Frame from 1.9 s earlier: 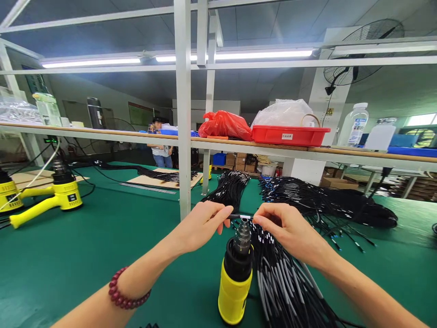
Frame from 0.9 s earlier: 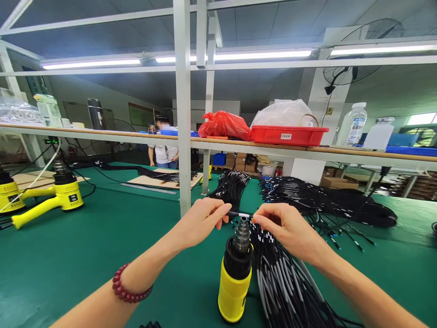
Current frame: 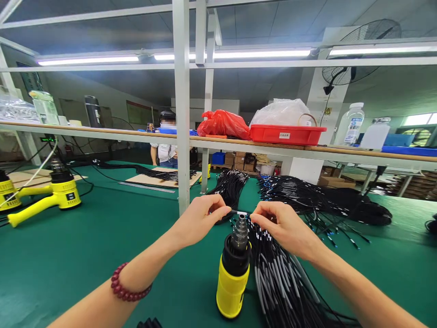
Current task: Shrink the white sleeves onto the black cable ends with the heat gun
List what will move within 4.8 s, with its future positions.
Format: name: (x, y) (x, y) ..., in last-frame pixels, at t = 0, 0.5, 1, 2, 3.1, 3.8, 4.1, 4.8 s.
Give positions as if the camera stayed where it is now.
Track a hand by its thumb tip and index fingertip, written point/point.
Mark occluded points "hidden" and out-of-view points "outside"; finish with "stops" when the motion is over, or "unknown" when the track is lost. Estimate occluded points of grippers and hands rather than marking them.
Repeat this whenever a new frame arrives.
black cable with white sleeve: hidden hidden hidden hidden hidden outside (219, 304) (238, 212)
left hand: (231, 206)/(223, 219) (232, 206)/(224, 218) (232, 203)/(223, 222) (232, 200)/(219, 223) (195, 290)/(196, 292) (173, 318)/(175, 323) (182, 261)/(179, 274) (231, 211)/(223, 223)
right hand: (250, 214)/(255, 228) (251, 214)/(258, 229) (252, 215)/(261, 237) (251, 208)/(262, 229) (290, 227)/(293, 229) (285, 228)/(283, 224) (281, 218)/(280, 216) (247, 210)/(256, 223)

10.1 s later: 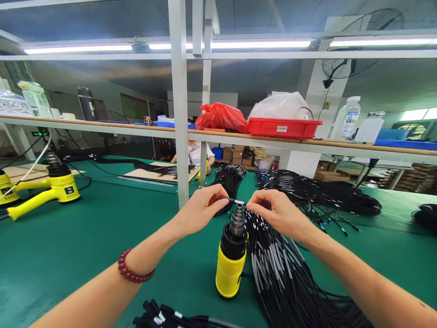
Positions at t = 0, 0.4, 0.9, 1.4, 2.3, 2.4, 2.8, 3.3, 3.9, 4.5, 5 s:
black cable with white sleeve: (239, 202) (241, 199) (293, 231) hidden hidden hidden hidden hidden hidden hidden hidden
black cable with white sleeve: hidden hidden (185, 319) (209, 316) (239, 206) (240, 206) (240, 203) stops
left hand: (230, 198)/(227, 206) (228, 193)/(225, 202) (172, 312)/(177, 306) (175, 294)/(178, 301) (236, 206)/(231, 213) (234, 204)/(229, 212) (231, 197)/(218, 213) (230, 197)/(220, 211) (231, 200)/(224, 206) (231, 196)/(221, 214) (230, 197)/(223, 206)
right hand: (248, 204)/(251, 215) (250, 198)/(252, 211) (294, 230)/(304, 240) (283, 228)/(283, 229) (249, 209)/(255, 221) (251, 205)/(257, 217) (247, 201)/(257, 211) (247, 202)/(256, 210) (248, 203)/(256, 209) (251, 204)/(252, 213) (251, 204)/(250, 215)

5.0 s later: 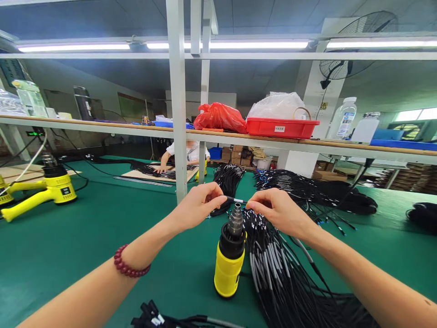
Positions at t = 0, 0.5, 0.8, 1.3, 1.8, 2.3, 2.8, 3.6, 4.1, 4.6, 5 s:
black cable with white sleeve: (238, 201) (237, 202) (236, 201) (237, 200) (240, 201) (240, 200) (241, 201) (241, 202) (240, 202) (265, 201) hidden
left hand: (228, 197)/(221, 205) (227, 199)/(222, 203) (227, 195)/(220, 213) (229, 197)/(225, 202) (230, 198)/(230, 199) (230, 197)/(231, 201) (230, 199)/(230, 200) (230, 198)/(229, 205) (229, 195)/(223, 209) (215, 214)/(216, 208) outside
right hand: (249, 203)/(248, 214) (248, 205)/(250, 213) (246, 204)/(249, 213) (247, 202)/(249, 212) (250, 202)/(252, 214) (250, 199)/(251, 209) (249, 196)/(255, 216) (249, 201)/(255, 215) (248, 201)/(253, 219) (268, 202)/(268, 208) (271, 221)/(270, 224)

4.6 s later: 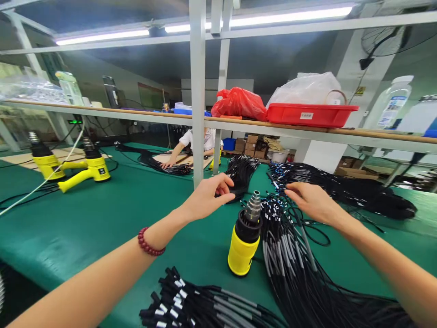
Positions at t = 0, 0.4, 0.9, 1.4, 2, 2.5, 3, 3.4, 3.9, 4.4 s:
black cable with white sleeve: hidden (193, 292) (232, 276) (265, 186) (258, 188) stops
left hand: (233, 199)/(233, 194) (182, 298)/(188, 292) (196, 238)/(196, 245) (261, 185)/(253, 195) (249, 183)/(239, 194) (249, 185)/(242, 192) (249, 187)/(243, 190) (249, 181)/(238, 197) (249, 180)/(239, 197) (250, 182)/(244, 188)
right hand: (287, 192)/(285, 199) (288, 211)/(286, 214) (287, 196)/(283, 202) (272, 188)/(280, 200) (266, 189)/(270, 196) (265, 191)/(269, 195) (267, 192)/(266, 198) stops

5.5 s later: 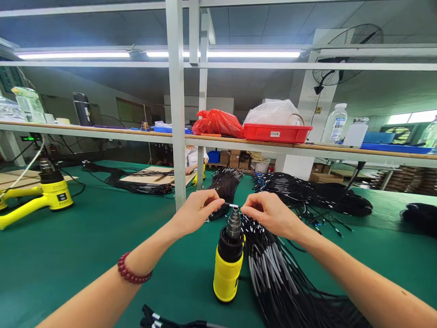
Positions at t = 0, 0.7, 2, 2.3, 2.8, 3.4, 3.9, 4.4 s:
black cable with white sleeve: hidden hidden (199, 319) (215, 300) (244, 237) (229, 233) (235, 213) (238, 210)
left hand: (226, 199)/(218, 211) (229, 198)/(223, 207) (165, 295)/(167, 307) (186, 259)/(179, 273) (228, 218)/(220, 226) (227, 227)/(214, 236) (229, 211)/(230, 219) (229, 208)/(217, 221)
right hand: (243, 208)/(246, 219) (246, 206)/(249, 216) (279, 220)/(283, 228) (268, 212)/(269, 219) (240, 226)/(239, 238) (230, 236)/(228, 240) (236, 217)/(246, 226) (243, 208)/(254, 216)

